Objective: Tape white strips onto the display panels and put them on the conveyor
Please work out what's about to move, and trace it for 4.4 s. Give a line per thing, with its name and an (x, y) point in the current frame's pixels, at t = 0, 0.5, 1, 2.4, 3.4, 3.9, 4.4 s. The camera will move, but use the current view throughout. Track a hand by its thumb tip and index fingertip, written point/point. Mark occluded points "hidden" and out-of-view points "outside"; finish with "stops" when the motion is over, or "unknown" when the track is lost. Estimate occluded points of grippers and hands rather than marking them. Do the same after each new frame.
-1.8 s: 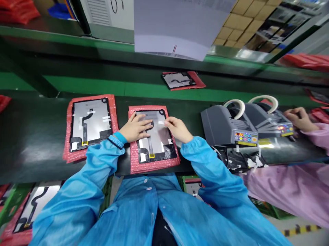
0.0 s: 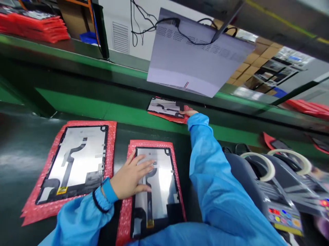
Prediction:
display panel on red bubble wrap: (167, 107) (173, 181) (161, 182) (158, 178) stops
white tape strip: hidden hidden hidden hidden (280, 235) outside (308, 245)
left hand: (151, 192)/(155, 169) (154, 157)/(149, 159) (145, 163)/(136, 160) unknown
right hand: (179, 110)/(178, 110) (189, 211)/(190, 197) outside (159, 157)/(158, 160) outside/(280, 244) outside/(286, 245) (289, 238)/outside

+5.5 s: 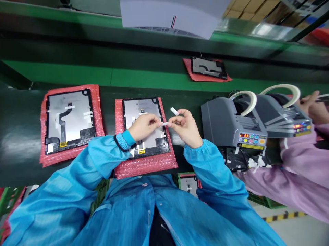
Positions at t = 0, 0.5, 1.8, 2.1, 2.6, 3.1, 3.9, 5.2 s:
display panel on red bubble wrap: (145, 128) (145, 128) (145, 128) (145, 128) (145, 128) (145, 128) (131, 132) (61, 123)
display panel on red bubble wrap: (208, 68) (208, 68) (208, 68) (208, 68) (208, 68) (208, 68) (208, 68) (148, 62)
white tape strip: (174, 111) (169, 112) (160, 119) (160, 121) (159, 122) (160, 122) (150, 121) hidden
white tape strip: (165, 124) (162, 125) (160, 125) (160, 125) (160, 125) (160, 125) (150, 127) hidden
left hand: (162, 123)/(158, 126) (160, 123)/(155, 127) (158, 116)/(155, 120) (157, 117)/(154, 121) (158, 120)/(154, 124) (155, 124)/(154, 124) (98, 117)/(102, 119) (62, 115)/(62, 109)
right hand: (166, 123)/(177, 115) (163, 124)/(172, 114) (164, 118)/(165, 119) (163, 119)/(164, 121) (162, 121)/(163, 124) (168, 128)/(159, 125) (141, 121)/(143, 117) (158, 70)/(161, 67)

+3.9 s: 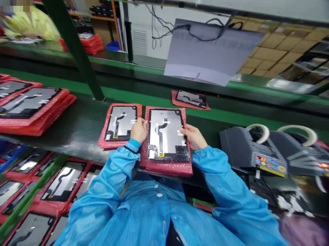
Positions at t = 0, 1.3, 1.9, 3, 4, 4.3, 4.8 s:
display panel on red bubble wrap: (167, 135) (120, 121) stops
display panel on red bubble wrap: (191, 99) (178, 94) (181, 133) (172, 143) stops
white tape strip: (180, 131) hidden (132, 119) stops
white tape strip: (180, 135) hidden (132, 121) stops
white tape strip: hidden hidden hidden (261, 174) (171, 132) stops
left hand: (145, 122)/(145, 124) (135, 114)/(134, 111) (173, 126)/(170, 124) (160, 125)/(157, 119) (168, 144)/(171, 137) (167, 143)/(172, 137) (167, 142)/(172, 133)
right hand: (177, 127)/(176, 127) (185, 100)/(188, 98) (205, 146)/(195, 144) (265, 176)/(255, 181) (175, 131)/(173, 134) (174, 131)/(173, 135) (182, 134)/(190, 140)

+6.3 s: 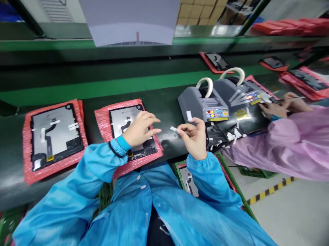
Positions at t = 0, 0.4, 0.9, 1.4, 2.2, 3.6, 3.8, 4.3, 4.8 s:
white tape strip: (189, 115) (161, 111) (153, 112) (152, 114) (147, 123) (146, 127) (146, 127) (145, 127) (142, 127)
white tape strip: (174, 129) (150, 127) (148, 127) (147, 129) (146, 130) (146, 130) (146, 130) (146, 130) (143, 129)
left hand: (161, 132)/(159, 124) (146, 127)/(143, 130) (145, 127)/(141, 130) (144, 127)/(142, 132) (145, 120)/(142, 123) (143, 123)/(141, 127) (143, 125)/(141, 127) (127, 127)/(125, 125) (105, 136)/(108, 139)
right hand: (177, 131)/(190, 123) (153, 126)/(163, 117) (148, 126)/(156, 118) (149, 127)/(154, 118) (147, 122)/(150, 126) (148, 125)/(150, 127) (148, 125)/(150, 126) (151, 128)/(147, 128) (143, 131)/(141, 125)

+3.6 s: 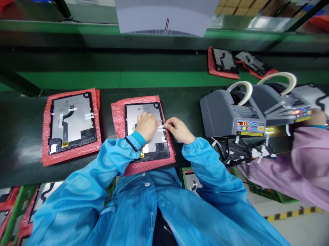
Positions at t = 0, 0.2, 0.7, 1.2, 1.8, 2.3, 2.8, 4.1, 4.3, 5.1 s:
display panel on red bubble wrap: (146, 132) (146, 132) (146, 132) (142, 136) (141, 136) (72, 121) (62, 128) stops
white tape strip: hidden hidden (143, 119) (137, 119) (135, 120) (66, 106) (59, 114) (64, 112) stops
white tape strip: (161, 126) (161, 127) (160, 127) (157, 126) (156, 126) (119, 125) (81, 124) (81, 120) stops
white tape strip: (161, 130) (161, 130) (161, 130) (158, 129) (157, 129) (120, 128) (80, 127) (81, 124) stops
white tape strip: hidden hidden hidden hidden hidden hidden hidden (261, 141) (267, 141) (173, 114)
white tape strip: hidden hidden hidden hidden hidden hidden hidden (239, 137) (240, 137) (162, 127)
left hand: (159, 122)/(155, 126) (158, 124)/(155, 126) (142, 124)/(139, 122) (118, 130)/(121, 133) (117, 134)/(119, 142) (38, 121)/(42, 127) (39, 124)/(38, 130) (172, 158)/(172, 149) (183, 154)/(182, 144) (160, 125)/(156, 129)
right hand: (164, 125)/(165, 127) (164, 125)/(165, 127) (167, 130)/(162, 128) (158, 131)/(156, 123) (159, 117)/(159, 121) (82, 105)/(89, 104) (65, 138)/(75, 140) (250, 140)/(253, 144) (244, 140)/(259, 146) (165, 128)/(175, 119)

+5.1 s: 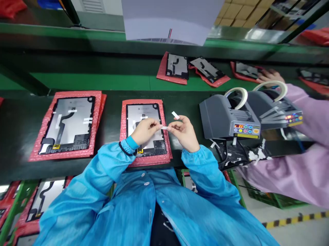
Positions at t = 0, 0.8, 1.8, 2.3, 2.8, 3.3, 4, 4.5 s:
display panel on red bubble wrap: (145, 130) (145, 130) (145, 130) (145, 130) (145, 130) (145, 130) (145, 131) (75, 120)
white tape strip: (175, 115) (168, 116) (161, 123) (160, 124) (160, 125) (159, 125) (159, 123) hidden
left hand: (163, 126)/(158, 129) (158, 126)/(154, 131) (157, 121)/(155, 124) (156, 122)/(154, 125) (155, 124)/(154, 124) (143, 123)/(141, 119) (128, 127)/(126, 131) (49, 122)/(53, 127)
right hand: (167, 128)/(176, 120) (163, 128)/(169, 120) (164, 122)/(164, 125) (163, 123)/(163, 125) (162, 125)/(164, 125) (167, 127)/(163, 125) (165, 123)/(161, 122) (96, 99)/(97, 90)

